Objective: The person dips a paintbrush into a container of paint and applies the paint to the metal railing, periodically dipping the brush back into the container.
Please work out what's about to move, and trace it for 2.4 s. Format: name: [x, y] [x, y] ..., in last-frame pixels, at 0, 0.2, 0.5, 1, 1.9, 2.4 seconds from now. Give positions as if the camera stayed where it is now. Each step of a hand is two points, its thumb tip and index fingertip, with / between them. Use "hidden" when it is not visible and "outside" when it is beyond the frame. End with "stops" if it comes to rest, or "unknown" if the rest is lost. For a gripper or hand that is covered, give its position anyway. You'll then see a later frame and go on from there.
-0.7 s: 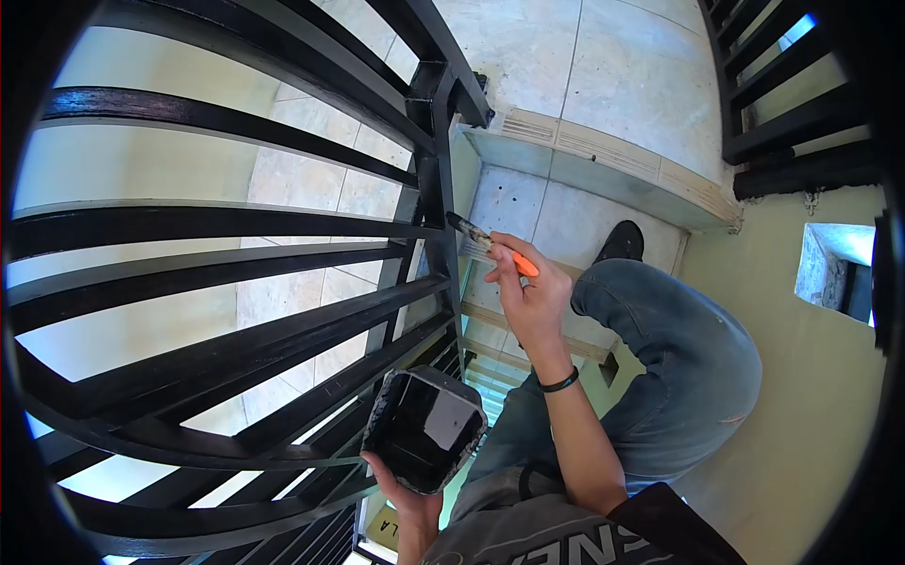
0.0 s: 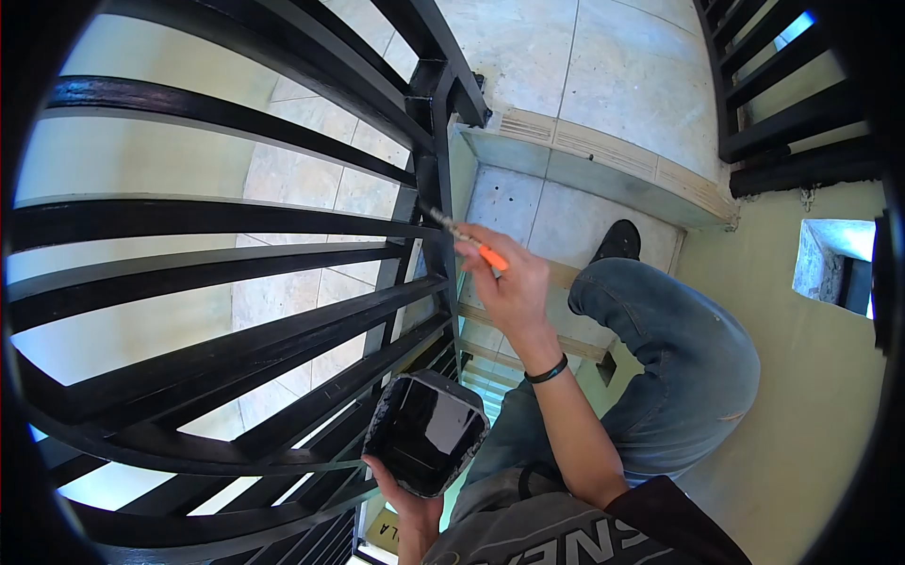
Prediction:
paintbrush with orange-tipped handle: [464, 236] [470, 215] [457, 228] [533, 295] outside [802, 324]
black plastic paint container: [426, 432] [424, 433] [427, 433] [426, 439] [422, 481] [420, 508]
right hand: [461, 248]/[466, 225] [459, 240]/[467, 215] [456, 247]/[459, 220] [550, 303]/[543, 287] unknown

